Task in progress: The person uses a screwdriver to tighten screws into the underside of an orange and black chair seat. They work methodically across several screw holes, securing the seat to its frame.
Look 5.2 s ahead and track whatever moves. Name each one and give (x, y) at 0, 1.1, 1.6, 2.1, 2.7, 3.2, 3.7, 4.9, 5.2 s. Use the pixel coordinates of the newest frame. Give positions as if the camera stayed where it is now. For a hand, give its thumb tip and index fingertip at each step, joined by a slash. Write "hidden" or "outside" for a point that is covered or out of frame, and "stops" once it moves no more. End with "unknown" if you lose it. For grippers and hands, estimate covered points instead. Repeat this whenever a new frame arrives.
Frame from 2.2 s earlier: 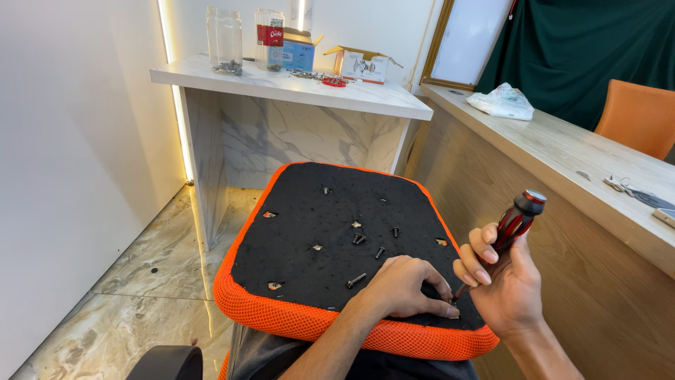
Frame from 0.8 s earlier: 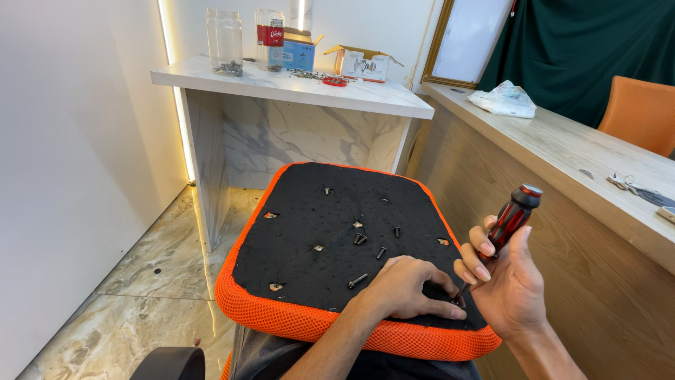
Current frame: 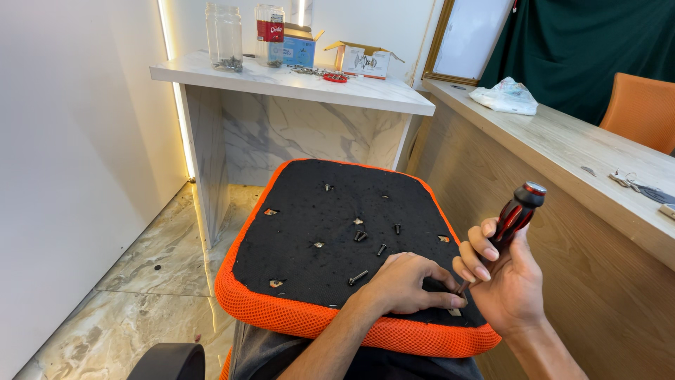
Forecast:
red and black screwdriver: (508, 226) (508, 224) (511, 226) (509, 227) (514, 223) (514, 224) (515, 224) (508, 222) (488, 222)
left hand: (462, 309)/(453, 296) (451, 318)/(450, 298) (437, 301)/(451, 294) (435, 303)/(450, 298) (435, 302)/(447, 298) (435, 302)/(449, 298) (437, 302)/(450, 298) (449, 317)/(450, 296) (463, 309)/(450, 294)
right hand: (528, 215)/(489, 229) (537, 223)/(493, 230) (541, 223)/(494, 232) (529, 218)/(488, 233) (540, 223)/(497, 232) (538, 224)/(498, 231) (534, 219)/(497, 231) (532, 225)/(490, 229) (519, 223)/(471, 225)

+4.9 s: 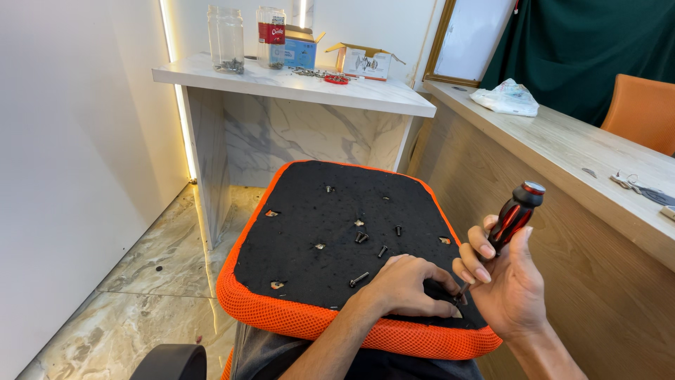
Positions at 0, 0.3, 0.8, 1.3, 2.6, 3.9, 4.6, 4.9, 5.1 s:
red and black screwdriver: (508, 224) (489, 223) (486, 223) (502, 224) stops
left hand: (450, 319)/(451, 297) (464, 310)/(451, 296) (459, 317)/(453, 298) (463, 313)/(455, 298) (461, 315)/(457, 298) stops
right hand: (533, 227)/(491, 230) (520, 224)/(472, 227) (516, 216)/(465, 228) (536, 225)/(486, 229) (546, 226)/(497, 229) (538, 221)/(495, 227) (532, 219)/(486, 227) (535, 221)/(487, 228) (529, 214)/(486, 229)

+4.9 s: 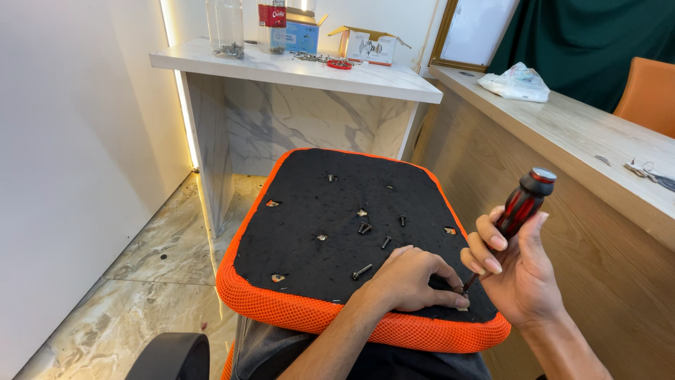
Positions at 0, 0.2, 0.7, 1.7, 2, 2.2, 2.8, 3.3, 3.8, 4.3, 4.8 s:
right hand: (547, 212)/(496, 218) (541, 205)/(496, 220) (542, 206)/(496, 216) (539, 198)/(497, 218) (542, 198)/(501, 218) (547, 211)/(504, 217) (538, 197)/(497, 212) (550, 208)/(507, 216) (550, 200)/(506, 219) (551, 203)/(501, 217) (558, 213)/(503, 221)

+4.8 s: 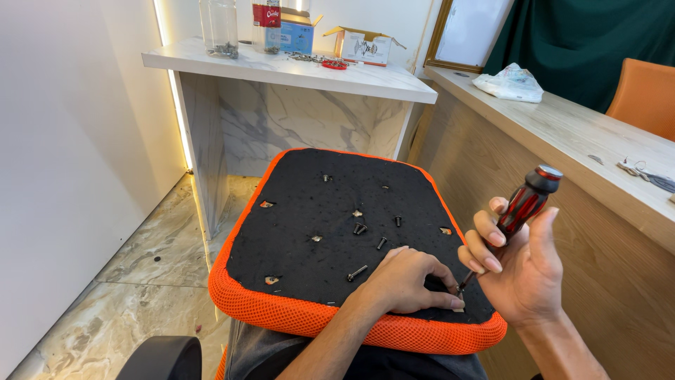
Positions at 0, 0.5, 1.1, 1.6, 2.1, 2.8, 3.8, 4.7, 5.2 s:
left hand: (462, 312)/(450, 298) (463, 311)/(451, 299) (463, 311)/(450, 299) (464, 312)/(452, 297) (462, 310)/(449, 297) (462, 309)/(450, 295) (463, 308)/(456, 296) (463, 301)/(453, 290) (463, 298)/(456, 287)
right hand: (557, 213)/(503, 220) (543, 198)/(506, 230) (540, 198)/(507, 233) (548, 208)/(503, 218) (555, 208)/(506, 223) (552, 210)/(506, 218) (549, 206)/(503, 219) (550, 212)/(503, 213) (550, 200)/(508, 219)

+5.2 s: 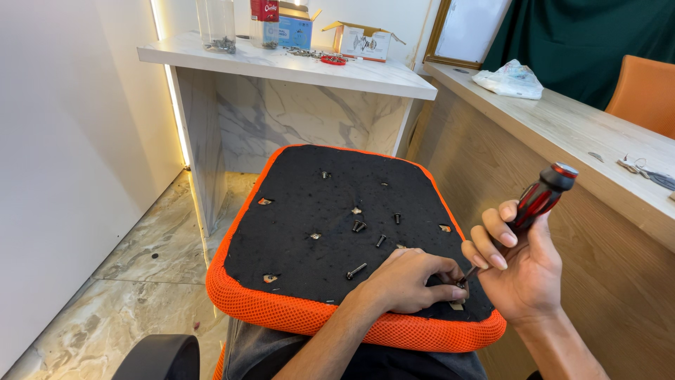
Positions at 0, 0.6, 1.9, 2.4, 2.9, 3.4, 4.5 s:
red and black screwdriver: (527, 209) (525, 206) (502, 259) (498, 258) (497, 257) (497, 256) (496, 231)
long dark screw: (461, 285) (463, 288) (448, 263) (428, 238) (373, 219) (362, 233) (340, 248)
left hand: (464, 298)/(457, 287) (467, 303)/(458, 288) (457, 269)/(457, 258) (437, 234)/(436, 222) (390, 216)/(388, 207) (372, 223)/(363, 211) (282, 280)/(256, 220)
right hand: (552, 199)/(509, 219) (555, 203)/(508, 211) (530, 256)/(506, 243) (526, 253)/(500, 242) (523, 248)/(499, 240) (520, 245)/(496, 241) (514, 223)/(485, 213)

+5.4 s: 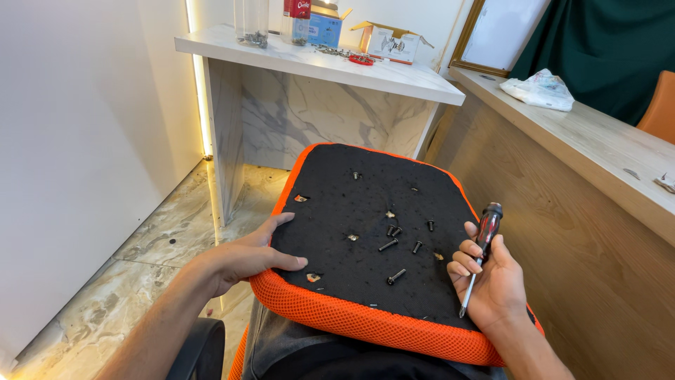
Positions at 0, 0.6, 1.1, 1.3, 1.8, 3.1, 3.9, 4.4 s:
red and black screwdriver: (484, 239) (478, 223) (460, 177) (451, 167) (421, 183) (420, 179) (399, 160) (390, 158)
orange and black chair seat: (384, 245) (407, 252) stops
left hand: (305, 263)/(284, 219) (354, 248)/(355, 229) (366, 258)/(369, 248) (371, 263)/(371, 256) (373, 265)/(379, 247) (383, 265)/(376, 252) (362, 243)/(356, 235) (355, 237)/(357, 228)
right hand: (502, 232)/(469, 225) (492, 220)/(461, 211) (474, 179)/(449, 161) (461, 171)/(441, 149) (425, 187)/(409, 168) (421, 189)/(405, 158) (397, 166)/(388, 155) (385, 163)/(376, 158)

